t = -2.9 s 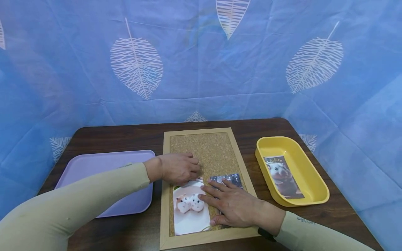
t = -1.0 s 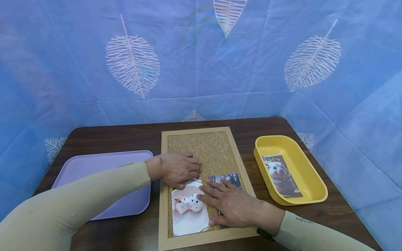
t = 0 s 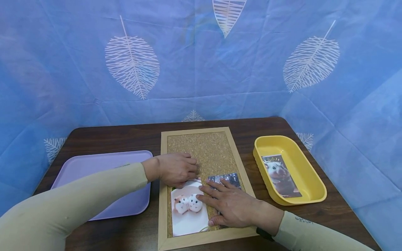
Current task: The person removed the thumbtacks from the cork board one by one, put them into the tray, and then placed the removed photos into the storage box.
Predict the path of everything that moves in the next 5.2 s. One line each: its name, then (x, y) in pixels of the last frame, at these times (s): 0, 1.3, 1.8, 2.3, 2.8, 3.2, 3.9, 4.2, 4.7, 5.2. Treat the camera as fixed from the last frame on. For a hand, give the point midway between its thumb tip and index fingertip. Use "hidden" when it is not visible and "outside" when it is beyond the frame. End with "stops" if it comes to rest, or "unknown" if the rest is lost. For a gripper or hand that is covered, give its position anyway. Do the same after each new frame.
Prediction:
silver thumbtack: hidden hidden hidden hidden (129, 165) (101, 174) (103, 178) (103, 180) stops
left hand: (197, 181) (197, 176) (187, 170) (166, 160) (132, 166) (105, 174) (107, 180) (120, 179) (170, 183) (184, 191)

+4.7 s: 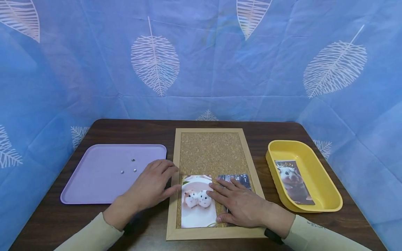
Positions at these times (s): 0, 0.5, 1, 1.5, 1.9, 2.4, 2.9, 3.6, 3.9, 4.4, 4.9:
left hand: (182, 178) (195, 187) stops

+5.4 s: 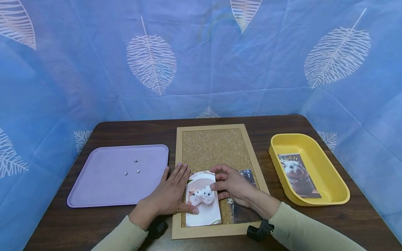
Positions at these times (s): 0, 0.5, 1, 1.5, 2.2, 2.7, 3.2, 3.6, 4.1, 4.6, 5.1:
photo of two white hamsters: (202, 198) (202, 198) (205, 196) (211, 186) (219, 181) (238, 178) (272, 169) (303, 161) (315, 168) (315, 171) (310, 175)
right hand: (214, 180) (213, 180) (216, 178) (224, 171) (232, 164) (248, 160) (280, 151) (311, 144) (322, 150) (321, 154) (314, 158)

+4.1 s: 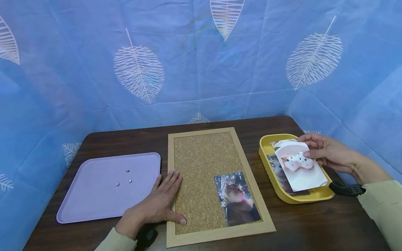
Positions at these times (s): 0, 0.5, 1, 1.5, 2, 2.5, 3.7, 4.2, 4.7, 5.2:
photo of two white hamsters: (299, 165) (299, 168) (295, 173) (293, 174) (292, 174) (289, 176) stops
right hand: (305, 148) (305, 152) (299, 156) (297, 158) (297, 156) (298, 153) (253, 165) (242, 187) (244, 191) (243, 191)

